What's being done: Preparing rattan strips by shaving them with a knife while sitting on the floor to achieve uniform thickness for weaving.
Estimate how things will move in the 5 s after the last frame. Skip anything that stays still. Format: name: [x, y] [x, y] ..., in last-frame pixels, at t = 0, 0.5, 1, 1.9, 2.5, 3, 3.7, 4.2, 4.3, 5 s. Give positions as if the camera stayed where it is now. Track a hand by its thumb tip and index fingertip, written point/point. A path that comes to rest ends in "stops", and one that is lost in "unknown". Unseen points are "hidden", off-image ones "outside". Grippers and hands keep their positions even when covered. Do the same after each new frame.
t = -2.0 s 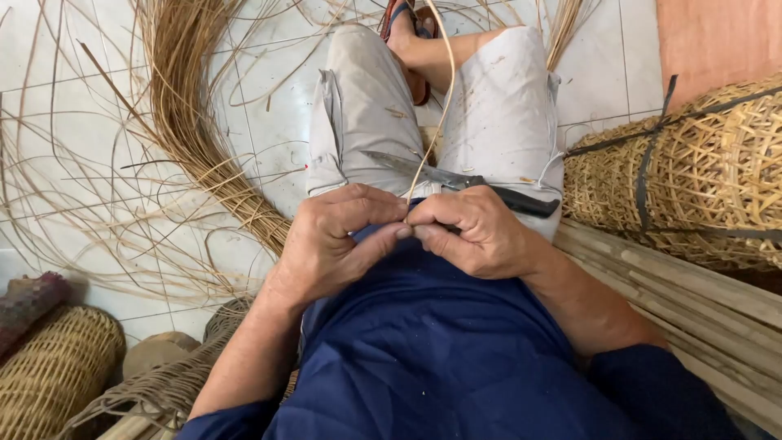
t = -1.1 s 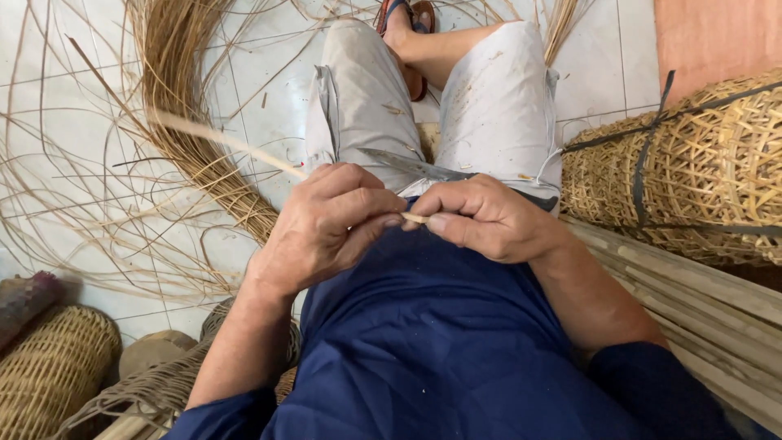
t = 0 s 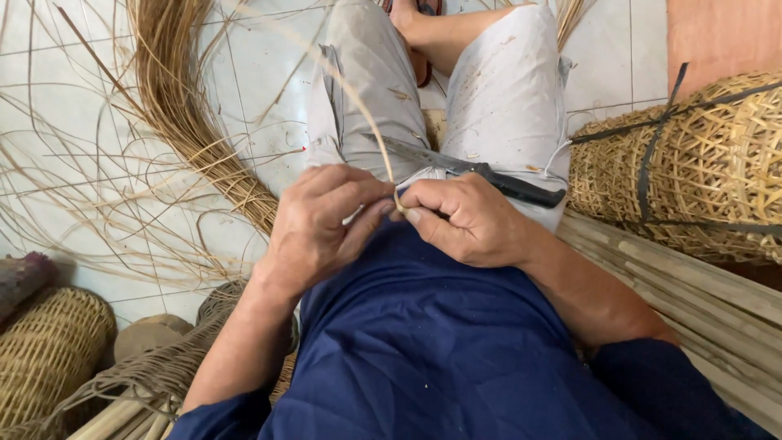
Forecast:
black-handled knife: [467, 169] [467, 169] [467, 169] [467, 169] [467, 169] [467, 169] [501, 137] [401, 153] [404, 160] [395, 167]
thin pale rattan strip: [396, 196] [402, 203] [400, 208] [374, 149] [312, 177] [256, 185] [337, 116] [404, 144] [404, 140] [426, 160]
left hand: [389, 204]/[391, 192] [391, 227]/[399, 217] [398, 233]/[401, 224] [381, 153]/[357, 147] [300, 184]/[300, 184] [261, 185]/[262, 187] [327, 126]/[337, 119] [396, 149]/[405, 157] [387, 150]/[396, 161] [416, 171]/[418, 188]
right hand: [406, 203]/[406, 223] [396, 224]/[413, 238] [405, 227]/[406, 246] [502, 172]/[508, 186] [522, 132]/[516, 136] [629, 63]/[637, 42] [516, 184]/[517, 147] [433, 187]/[412, 135] [440, 194]/[422, 140] [431, 198]/[415, 134]

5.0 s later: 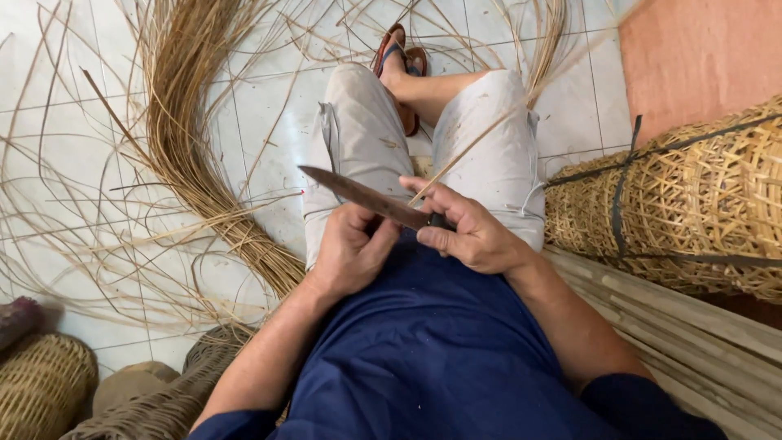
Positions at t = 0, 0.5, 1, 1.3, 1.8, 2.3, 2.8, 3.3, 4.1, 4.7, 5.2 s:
black-handled knife: [386, 207] [417, 207] [380, 206] stops
thin pale rattan strip: [413, 200] [339, 158] [411, 186] [423, 212] [420, 218] [409, 206] [404, 219] [415, 246] [413, 236] [403, 230] [405, 239]
left hand: [405, 210]/[407, 225] [332, 168]/[338, 159] [406, 192]/[416, 190] [416, 213]/[423, 217] [418, 225]/[421, 225] [419, 215]/[421, 217] [395, 222]/[403, 220] [413, 250]/[416, 248] [409, 240]/[418, 229] [396, 237]/[398, 224] [399, 241]/[407, 238]
right hand: [419, 235]/[403, 179] [435, 224]/[428, 194] [439, 174]/[428, 140] [432, 190]/[410, 178] [423, 216]/[399, 187] [409, 250]/[387, 166] [439, 210]/[441, 201] [426, 222]/[421, 225] [413, 227]/[419, 232] [415, 232]/[407, 232] [421, 222]/[427, 242]

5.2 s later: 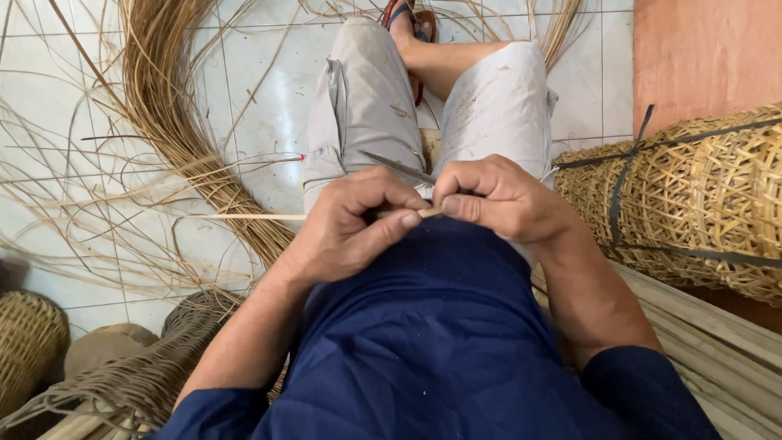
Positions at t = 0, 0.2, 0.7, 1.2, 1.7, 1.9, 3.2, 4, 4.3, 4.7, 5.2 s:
thin pale rattan strip: [423, 213] [434, 218] [424, 207] [427, 212] [422, 223] [423, 229] [405, 221] [410, 154] [410, 151] [408, 155] [403, 175]
left hand: [418, 215]/[426, 212] [425, 222]/[426, 211] [419, 214]/[418, 209] [422, 217]/[423, 214] [420, 235]/[419, 233] [419, 233]/[421, 231] [397, 237]/[384, 242] [403, 155]/[408, 154] [399, 151]/[407, 150] [404, 150]/[407, 154] [396, 173]/[390, 173]
right hand: [440, 196]/[444, 218] [444, 211]/[443, 228] [426, 191]/[428, 175] [418, 215]/[441, 211] [426, 226]/[448, 231] [433, 222]/[456, 231] [452, 215]/[458, 237] [423, 147]/[416, 150] [417, 141]/[414, 152] [419, 139]/[418, 153] [419, 172]/[418, 174]

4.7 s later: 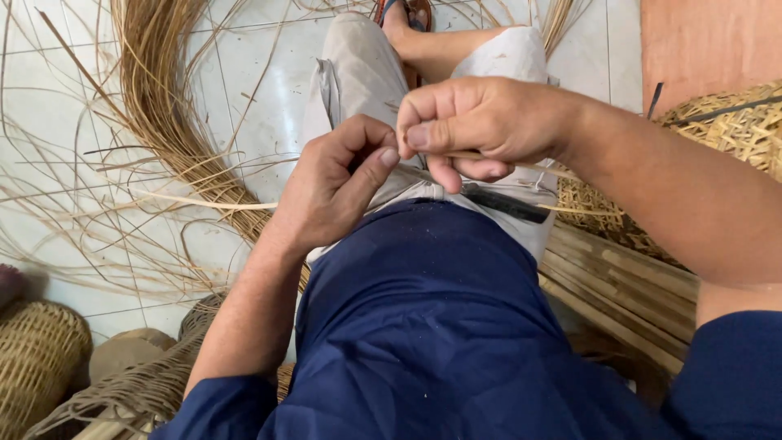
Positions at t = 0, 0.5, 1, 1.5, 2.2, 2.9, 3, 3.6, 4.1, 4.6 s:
thin pale rattan strip: [398, 156] [396, 175] [387, 200] [376, 204] [367, 214] [337, 207] [327, 200] [336, 207] [328, 191] [318, 189]
left hand: [394, 152]/[397, 155] [388, 174]/[383, 174] [383, 199]/[381, 198] [372, 204]/[371, 201] [362, 215]/[359, 212] [332, 207]/[332, 205] [322, 201]/[321, 204] [334, 210]/[333, 205] [329, 195]/[324, 189] [313, 190]/[309, 188]
right hand: [408, 139]/[409, 154] [412, 171]/[411, 173] [435, 184]/[425, 177] [478, 202]/[471, 200] [504, 216]/[497, 216] [577, 212]/[571, 209] [604, 213]/[605, 205] [466, 203]/[448, 173] [510, 198]/[500, 205] [505, 215]/[500, 212]

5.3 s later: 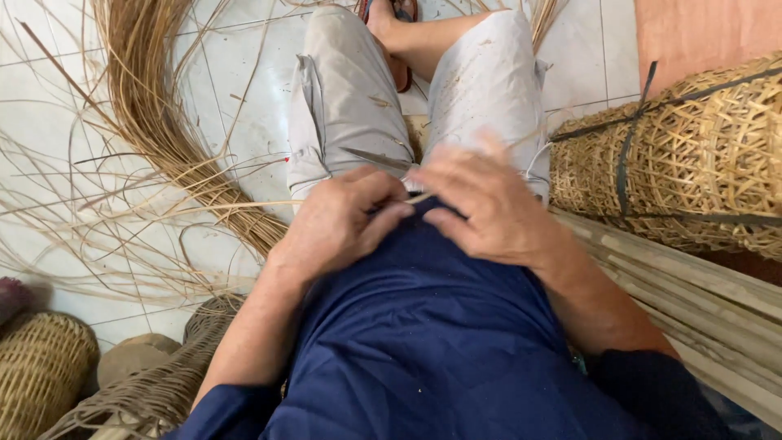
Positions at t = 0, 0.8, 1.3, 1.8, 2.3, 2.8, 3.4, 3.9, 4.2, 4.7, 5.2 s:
thin pale rattan strip: [403, 202] [392, 173] [409, 136] [397, 138] [412, 187] [321, 174] [322, 160] [352, 163] [385, 163] [389, 163] [374, 168]
left hand: [408, 211]/[405, 201] [410, 220]/[411, 200] [419, 242]/[421, 214] [408, 226]/[416, 231] [442, 197]/[448, 200] [422, 181]/[419, 184] [449, 172]/[425, 172] [355, 146]/[354, 151] [400, 144]/[380, 153] [427, 155]/[404, 171] [364, 149]/[345, 164]
right hand: [419, 214]/[403, 174] [429, 223]/[425, 232] [422, 231]/[418, 241] [419, 235]/[417, 246] [456, 208]/[465, 221] [470, 205]/[478, 215] [445, 172]/[430, 179] [473, 178]/[461, 179] [439, 189]/[438, 161] [423, 172]/[435, 185] [458, 178]/[453, 183]

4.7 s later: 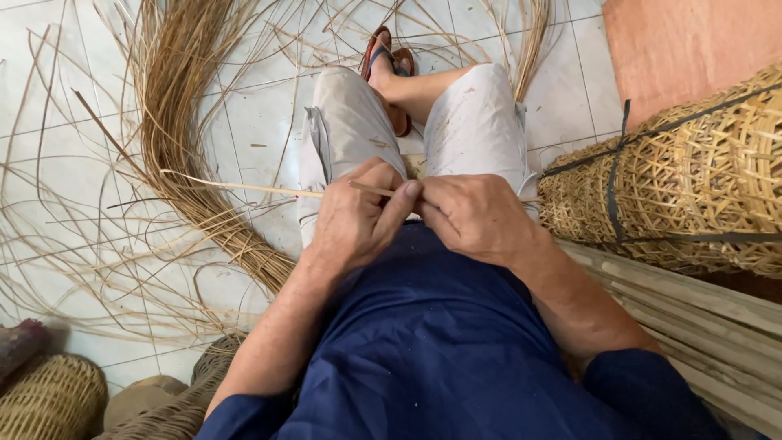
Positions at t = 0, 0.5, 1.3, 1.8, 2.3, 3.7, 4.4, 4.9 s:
thin pale rattan strip: [386, 192] [373, 197] [397, 192] [392, 185] [394, 109] [374, 166] [318, 186] [323, 169]
left hand: [418, 183]/[400, 198] [364, 181]/[348, 195] [401, 184]/[387, 200] [332, 158]/[334, 174] [423, 122]/[382, 103] [394, 157]/[377, 169] [301, 166]/[306, 183] [296, 142]/[317, 160]
right hand: [416, 199]/[428, 211] [448, 204]/[444, 209] [413, 197]/[410, 200] [447, 187]/[441, 188] [414, 127]/[415, 125] [404, 177]/[409, 180] [433, 187]/[427, 185] [397, 182]/[381, 177]

